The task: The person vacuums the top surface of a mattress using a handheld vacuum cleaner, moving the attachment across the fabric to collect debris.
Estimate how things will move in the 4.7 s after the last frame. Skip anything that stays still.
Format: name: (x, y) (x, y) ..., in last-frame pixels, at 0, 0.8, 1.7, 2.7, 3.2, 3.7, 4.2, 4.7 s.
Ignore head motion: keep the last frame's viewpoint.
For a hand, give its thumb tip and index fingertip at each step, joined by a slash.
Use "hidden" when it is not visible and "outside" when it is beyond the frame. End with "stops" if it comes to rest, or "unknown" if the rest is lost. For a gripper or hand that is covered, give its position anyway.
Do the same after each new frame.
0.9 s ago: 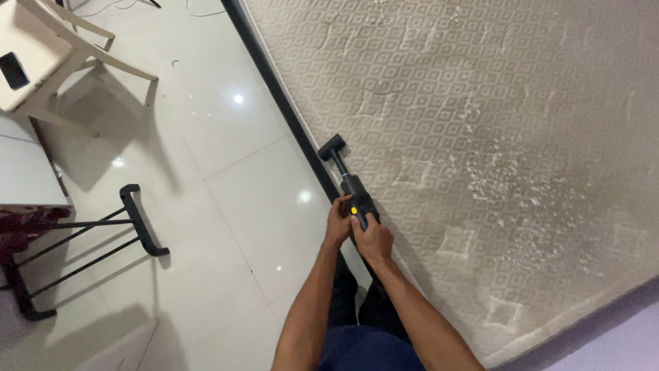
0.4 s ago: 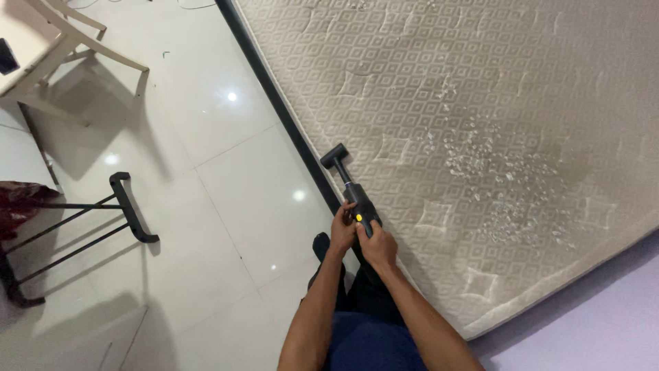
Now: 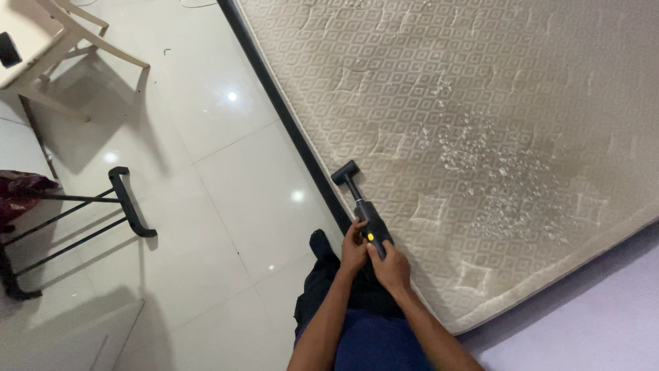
black handheld vacuum cleaner: (367, 212) (345, 184) (318, 157) (360, 202) (354, 184) (333, 151) (318, 114) (306, 95)
left hand: (368, 240)/(366, 220) (344, 212)/(343, 196) (319, 184)/(318, 170) (359, 228)/(358, 212) (355, 210)/(354, 193) (336, 177)/(332, 162) (322, 143)/(321, 129) (311, 120)/(308, 107)
right hand: (369, 245)/(380, 245) (340, 219)/(352, 217) (315, 189)/(326, 188) (361, 239)/(373, 233) (358, 219)/(369, 213) (335, 185)/(347, 181) (318, 143)/(331, 141) (305, 116)/(318, 118)

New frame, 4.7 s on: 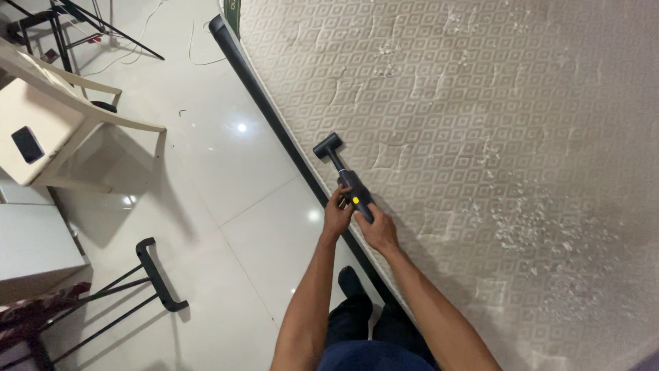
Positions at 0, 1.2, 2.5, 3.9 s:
black handheld vacuum cleaner: (349, 180) (394, 267) (357, 203) (367, 220)
left hand: (355, 202)/(350, 187) (398, 289)/(393, 272) (361, 227)/(350, 207) (372, 242)/(366, 225)
right hand: (355, 212)/(366, 207) (404, 312)/(413, 301) (362, 240)/(374, 233) (374, 258)/(384, 251)

